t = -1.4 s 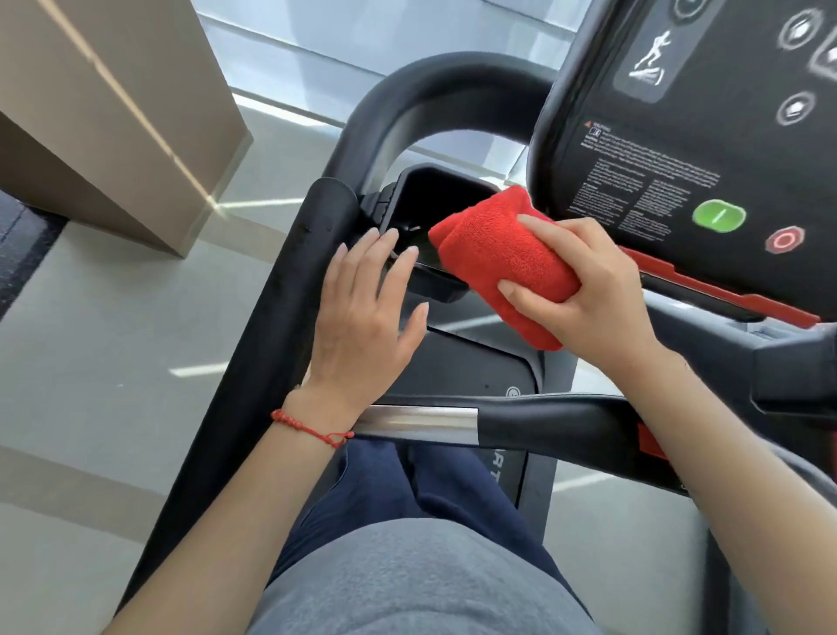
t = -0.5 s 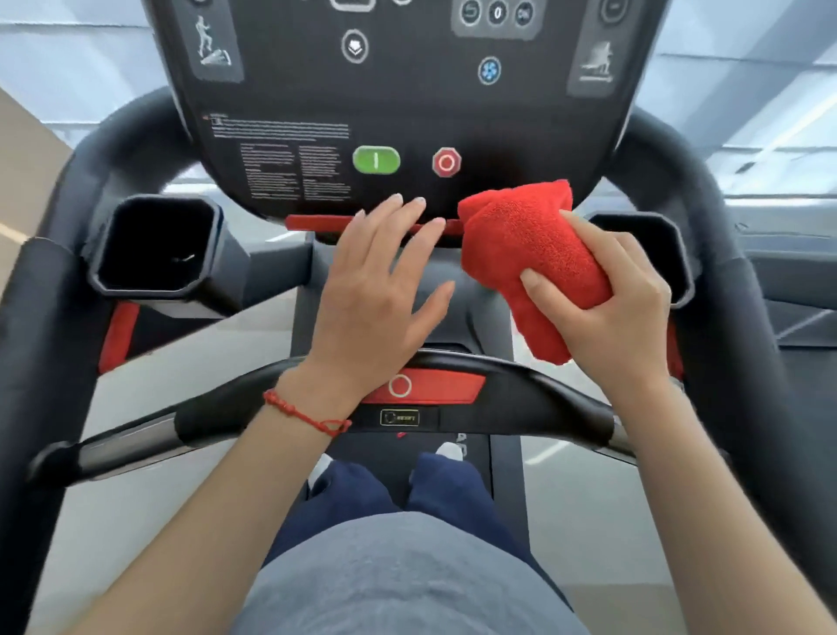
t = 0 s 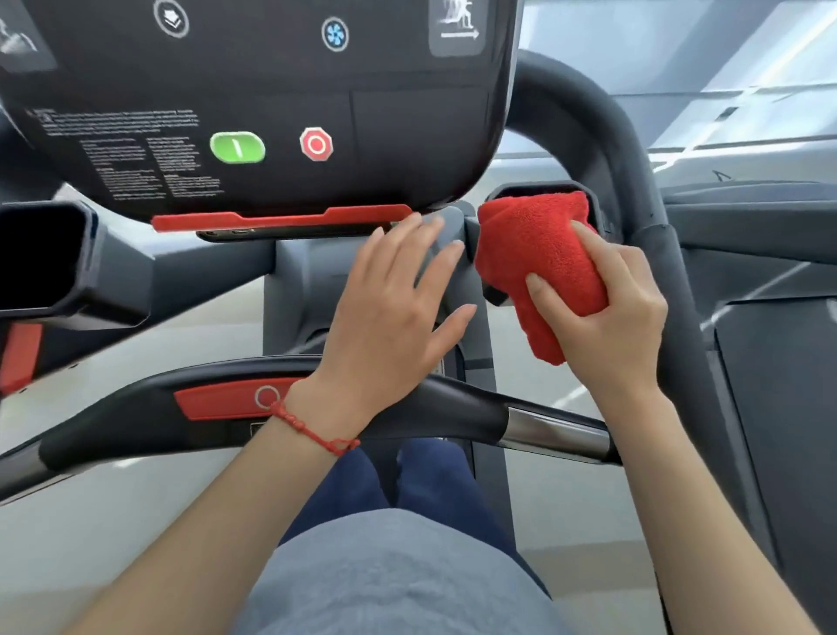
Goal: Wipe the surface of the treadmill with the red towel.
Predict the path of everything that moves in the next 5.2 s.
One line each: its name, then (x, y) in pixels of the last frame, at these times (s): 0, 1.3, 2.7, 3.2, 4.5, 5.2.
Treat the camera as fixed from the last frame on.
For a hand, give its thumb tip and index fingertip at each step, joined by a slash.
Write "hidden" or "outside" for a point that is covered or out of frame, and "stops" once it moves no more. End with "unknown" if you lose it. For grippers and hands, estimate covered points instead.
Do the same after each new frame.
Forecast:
red towel: (539, 266) (525, 251) (570, 292) (575, 482) outside outside
left hand: (463, 294)/(443, 245) (451, 343)/(435, 306) (449, 363)/(441, 313) (442, 503)/(458, 441) outside outside
right hand: (532, 274)/(575, 222) (511, 259)/(549, 226) (573, 291)/(619, 262) (576, 497)/(649, 478) outside outside

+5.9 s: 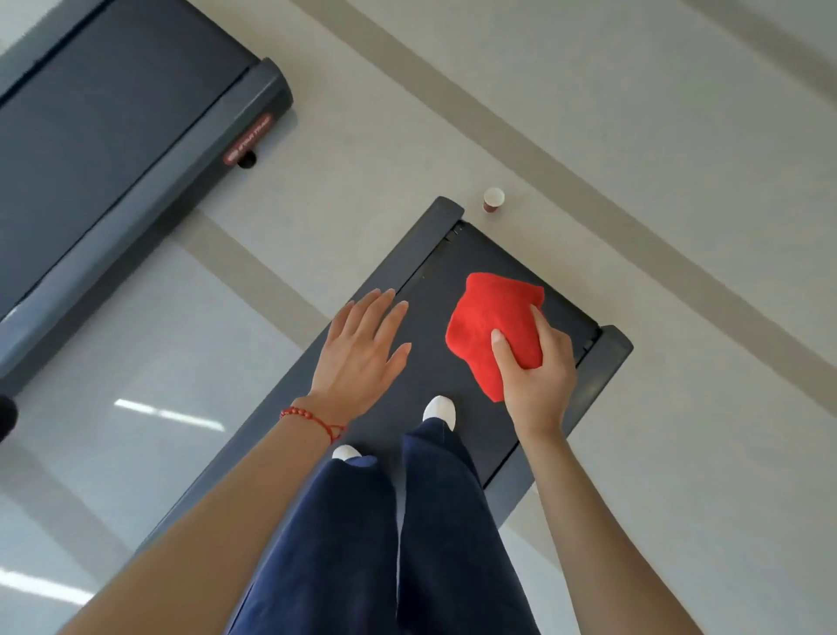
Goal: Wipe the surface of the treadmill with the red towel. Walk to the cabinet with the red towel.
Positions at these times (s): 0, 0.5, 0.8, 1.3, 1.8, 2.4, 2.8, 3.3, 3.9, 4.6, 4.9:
red towel: (496, 327) (611, 273) (674, 209) (779, 137) outside outside outside outside outside outside outside
left hand: (398, 345)/(393, 309) (503, 267)/(507, 231) (543, 189)/(554, 155) (677, 93)/(654, 87) outside outside outside outside outside outside outside
right hand: (495, 330)/(524, 307) (614, 275)/(652, 259) (676, 209)/(721, 198) (781, 137)/(827, 129) outside outside outside outside outside outside outside

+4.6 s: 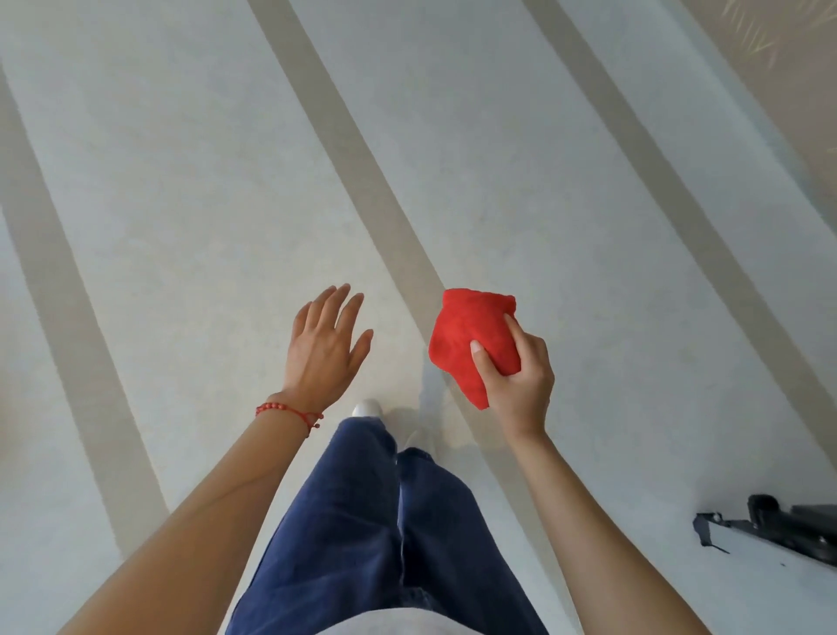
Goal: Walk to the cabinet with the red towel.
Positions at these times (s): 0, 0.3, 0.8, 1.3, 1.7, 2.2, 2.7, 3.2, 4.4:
red towel: (473, 340) (418, 219) (306, 23) outside outside outside outside outside outside
left hand: (366, 334)/(352, 305) (323, 210)/(309, 202) (215, 44)/(204, 43) outside outside outside outside outside outside
right hand: (473, 343)/(501, 317) (418, 220)/(442, 194) (306, 20)/outside outside outside outside outside outside outside

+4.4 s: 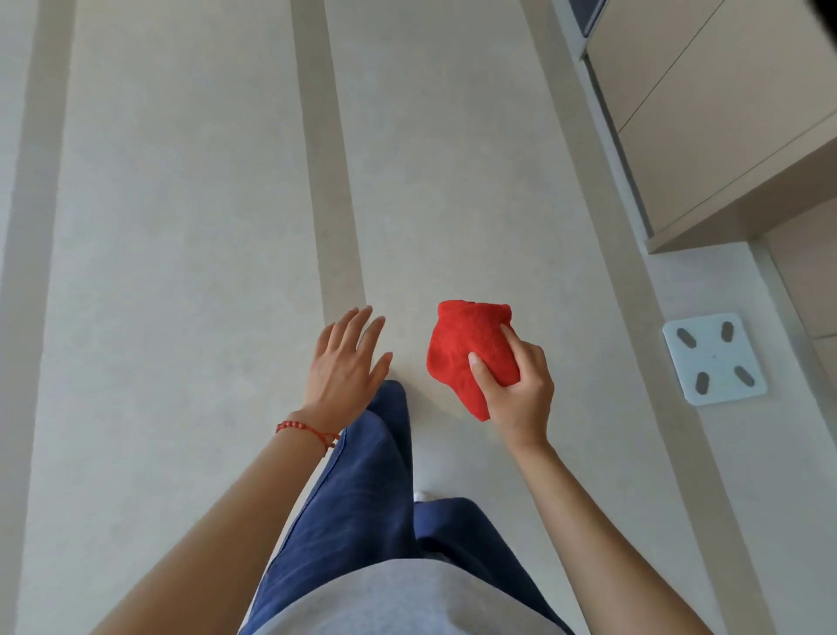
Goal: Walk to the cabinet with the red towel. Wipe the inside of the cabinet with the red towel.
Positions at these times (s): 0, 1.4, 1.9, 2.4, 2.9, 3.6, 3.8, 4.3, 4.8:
red towel: (472, 352) (602, 5) outside outside outside outside outside outside outside
left hand: (384, 357)/(373, 327) outside outside outside outside outside outside outside outside
right hand: (471, 355)/(499, 326) outside outside outside outside outside outside outside outside

